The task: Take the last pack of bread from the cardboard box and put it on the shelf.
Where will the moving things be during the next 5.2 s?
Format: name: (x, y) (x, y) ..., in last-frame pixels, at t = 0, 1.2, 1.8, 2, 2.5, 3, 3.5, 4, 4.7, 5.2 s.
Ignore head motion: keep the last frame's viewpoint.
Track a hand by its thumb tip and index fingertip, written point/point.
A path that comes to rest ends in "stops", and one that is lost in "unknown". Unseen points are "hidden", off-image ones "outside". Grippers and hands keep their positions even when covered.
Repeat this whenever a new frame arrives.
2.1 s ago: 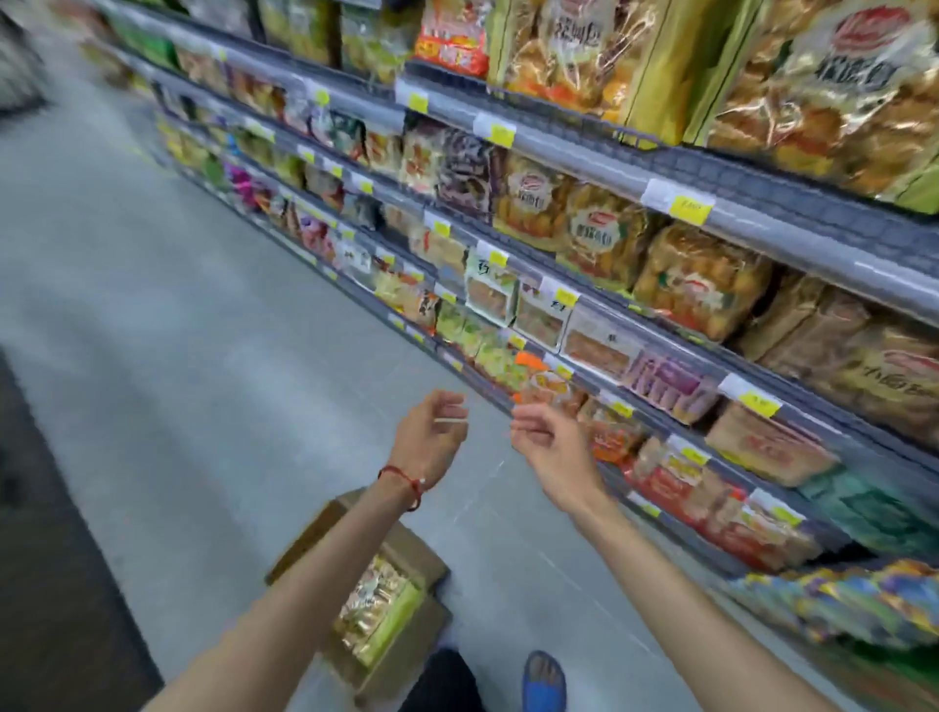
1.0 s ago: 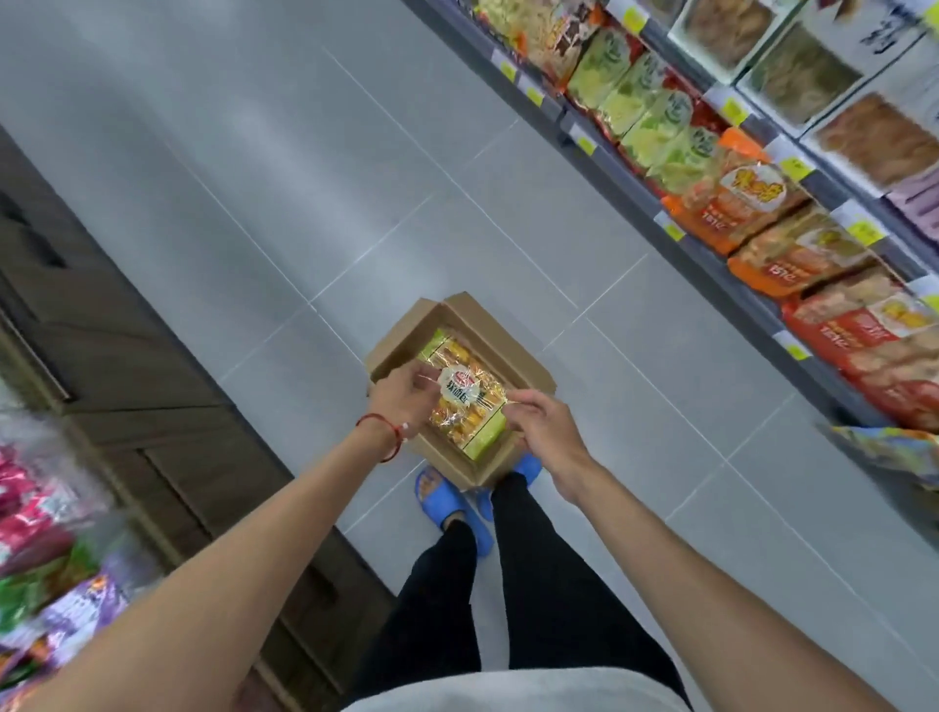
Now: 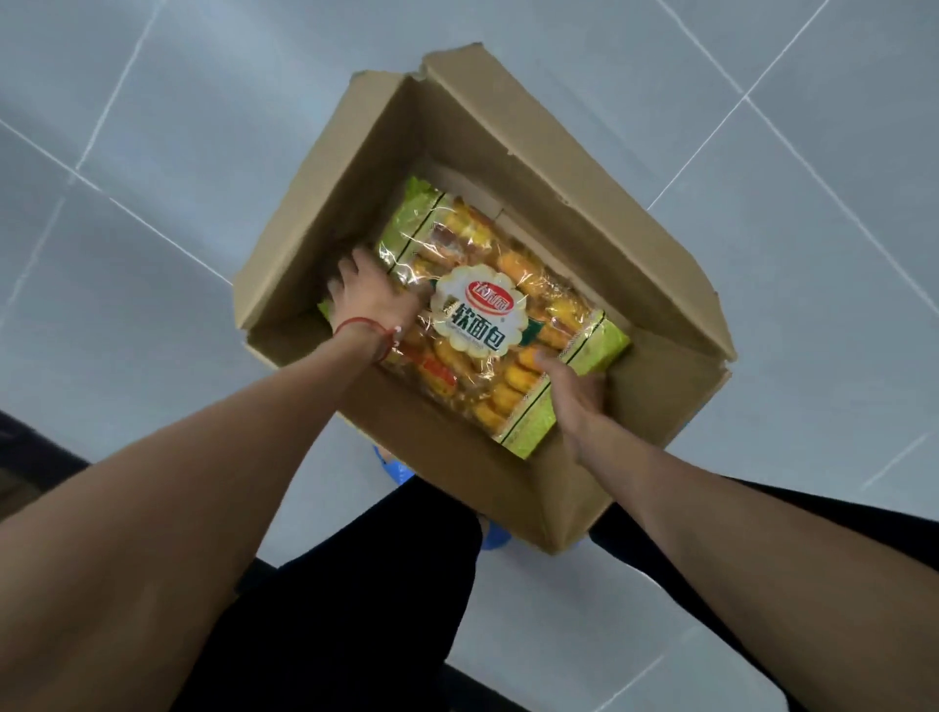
large green-edged bread pack: (478, 316) (516, 369) hidden hidden hidden hidden hidden hidden hidden hidden
left hand: (429, 285)/(365, 251) (495, 387)/(325, 306) unknown
right hand: (530, 343)/(589, 371) (786, 507)/(827, 454) unknown

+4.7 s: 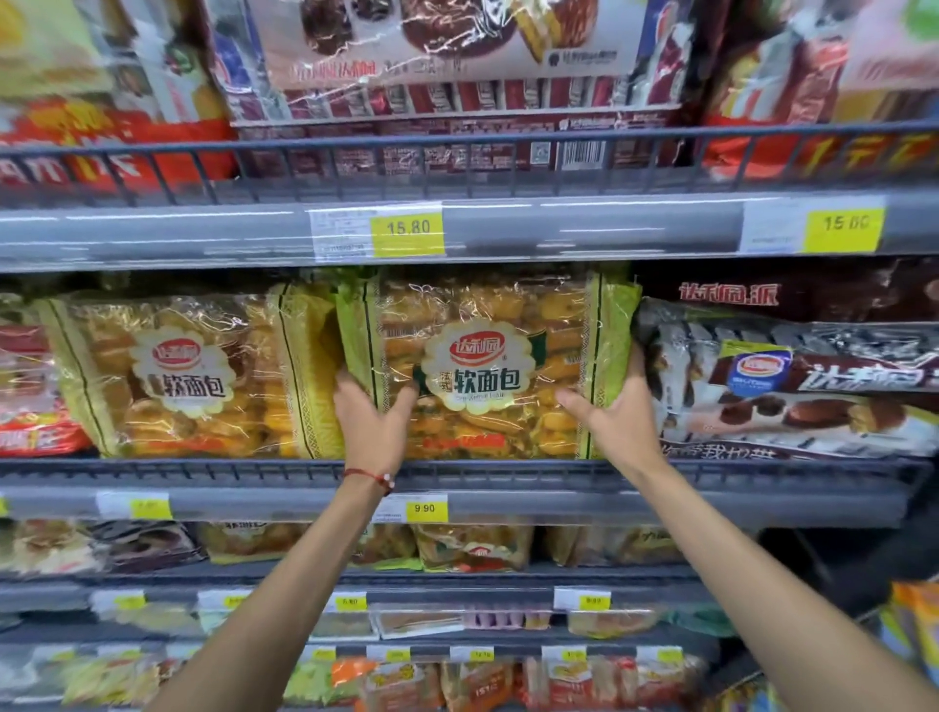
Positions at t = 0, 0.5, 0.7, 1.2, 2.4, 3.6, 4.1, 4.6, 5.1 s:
left hand: (415, 382)/(343, 364) (374, 326)/(321, 308) (348, 310)/(336, 311) (349, 307)/(341, 307) (430, 437)/(364, 378) (237, 424)/(237, 391) (107, 355)/(41, 337) (108, 344)/(60, 316) (127, 361)/(76, 326)
right hand: (551, 392)/(624, 336) (605, 312)/(637, 302) (618, 291)/(618, 297) (622, 306)/(611, 304) (548, 443)/(600, 370) (322, 412)/(328, 385) (298, 331)/(336, 311) (276, 325)/(324, 289) (281, 361)/(311, 339)

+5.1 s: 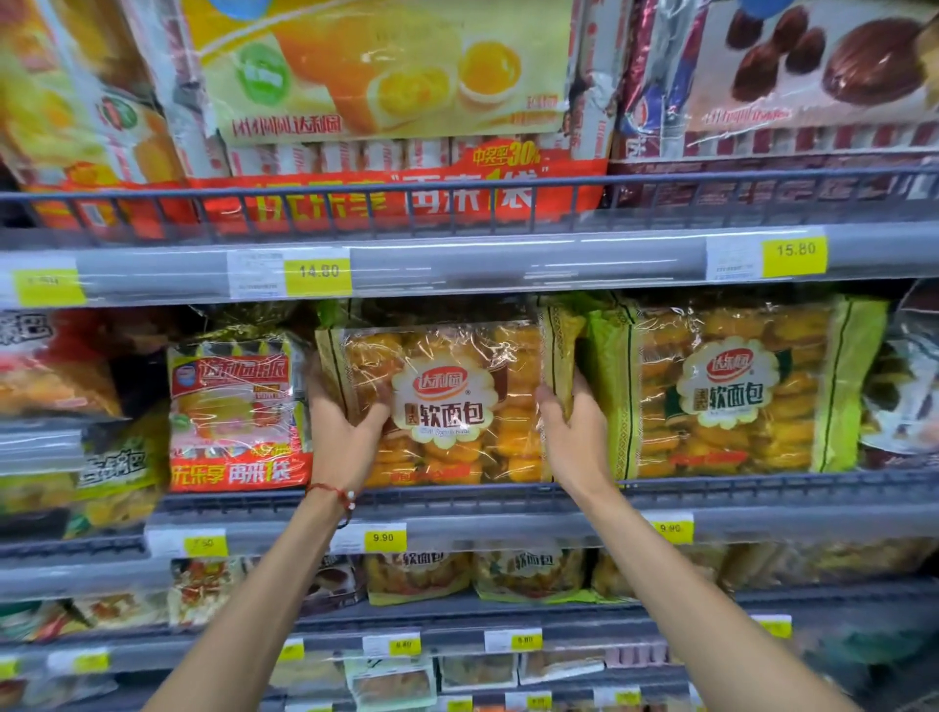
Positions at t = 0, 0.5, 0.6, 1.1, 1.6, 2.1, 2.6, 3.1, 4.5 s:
large yellow-edged bread pack: (446, 401) (445, 400) (446, 399) (449, 396) (457, 395) (455, 396) (447, 397) (413, 383) (413, 383)
small clear bread bag: (646, 574) (646, 574) (646, 574) (646, 574) (646, 574) (646, 574) (646, 574) (646, 574) (665, 561)
left hand: (398, 387)/(331, 354) (410, 448)/(315, 400) (414, 445)/(320, 395) (428, 452)/(369, 384) (435, 439)/(383, 365) (419, 384)/(332, 343) (417, 395)/(334, 364) (571, 582)/(549, 550) (648, 541)/(602, 521)
right hand: (545, 383)/(554, 363) (519, 451)/(579, 397) (518, 448)/(570, 400) (505, 449)/(555, 367) (499, 442)/(544, 354) (534, 363)/(580, 361) (547, 390)/(566, 376) (699, 570)/(688, 564) (706, 530)/(703, 523)

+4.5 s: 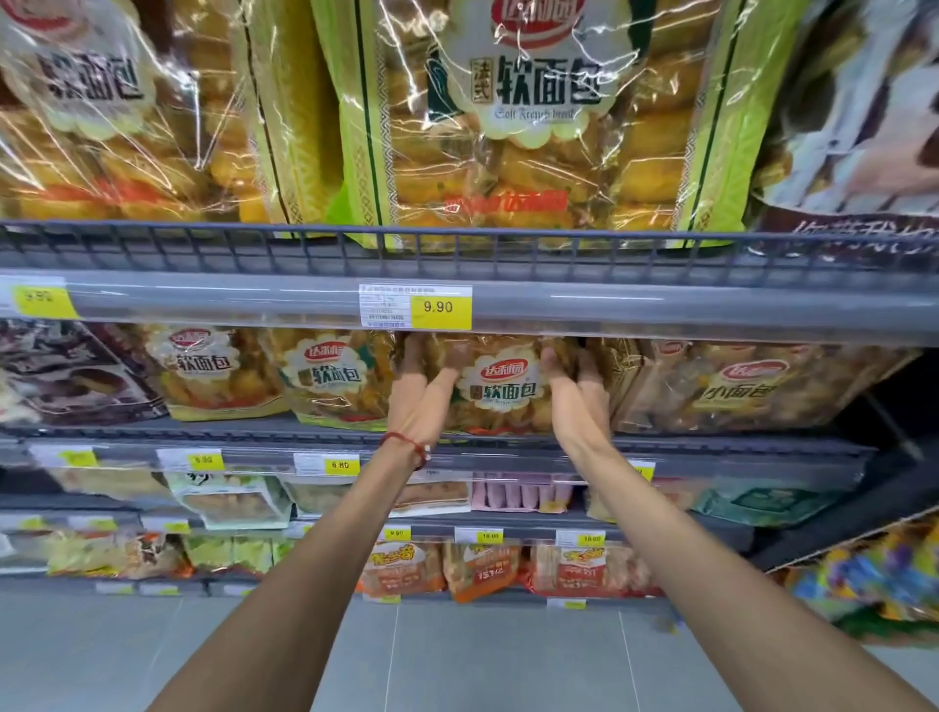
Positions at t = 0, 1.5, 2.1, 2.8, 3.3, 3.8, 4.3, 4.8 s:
small bread bag with green base: (335, 376) (335, 376) (335, 376) (335, 376) (335, 376) (324, 370) (318, 366) (320, 362)
left hand: (462, 349)/(426, 333) (460, 414)/(457, 346) (449, 412)/(452, 334) (438, 400)/(446, 336) (408, 416)/(413, 374) (292, 366)/(245, 345) (270, 354)/(264, 348) (276, 338)/(273, 333)
right hand: (550, 346)/(561, 346) (522, 416)/(552, 347) (511, 420)/(542, 350) (503, 398)/(529, 342) (483, 433)/(489, 388) (352, 427)/(387, 362) (348, 390)/(401, 354) (357, 392)/(401, 346)

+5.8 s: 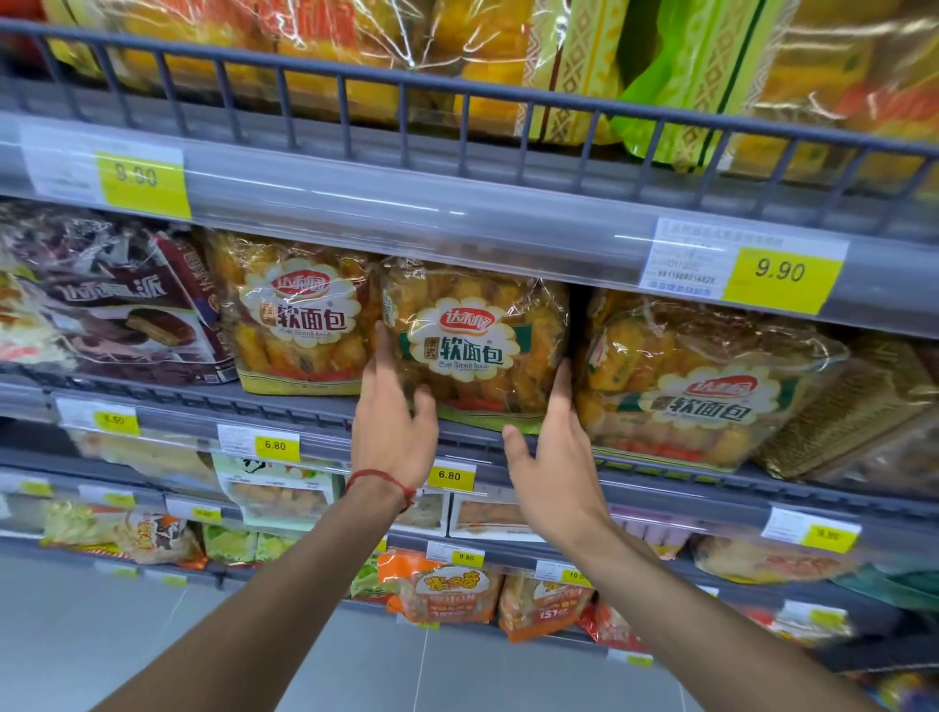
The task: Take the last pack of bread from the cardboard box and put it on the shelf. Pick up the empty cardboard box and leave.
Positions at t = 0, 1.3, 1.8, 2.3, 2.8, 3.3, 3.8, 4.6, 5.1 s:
small bread bag with green base: (472, 342) outside hidden hidden hidden hidden hidden hidden hidden

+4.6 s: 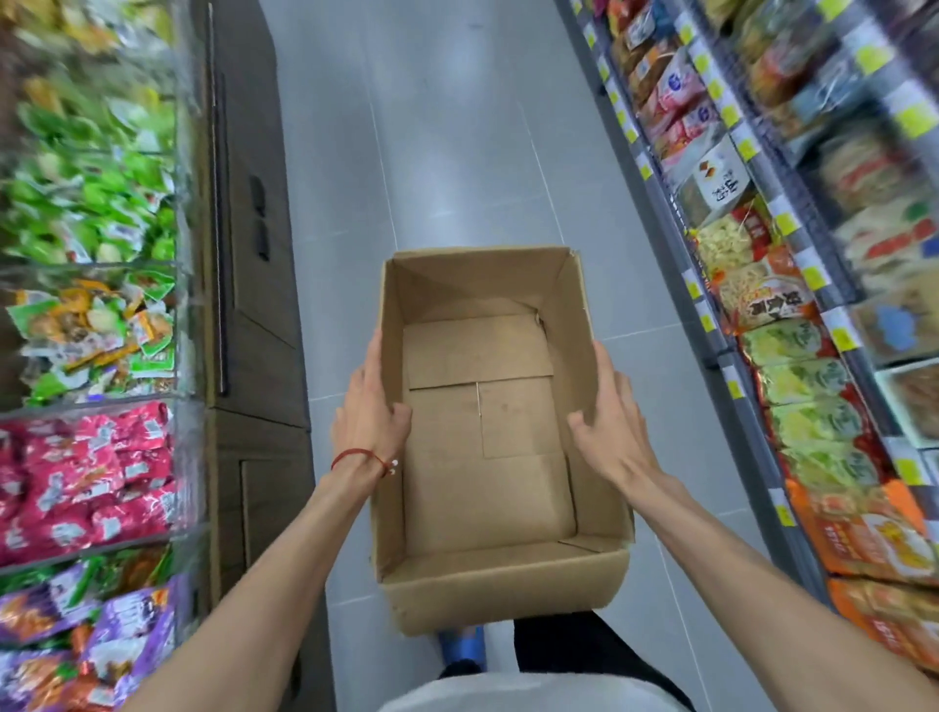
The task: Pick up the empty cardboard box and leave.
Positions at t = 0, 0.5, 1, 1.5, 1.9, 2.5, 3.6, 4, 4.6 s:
left hand: (393, 411)/(376, 324) (379, 180)/(344, 102) outside outside outside outside outside outside outside
right hand: (579, 413)/(600, 339) (527, 171)/(544, 99) outside outside outside outside outside outside outside

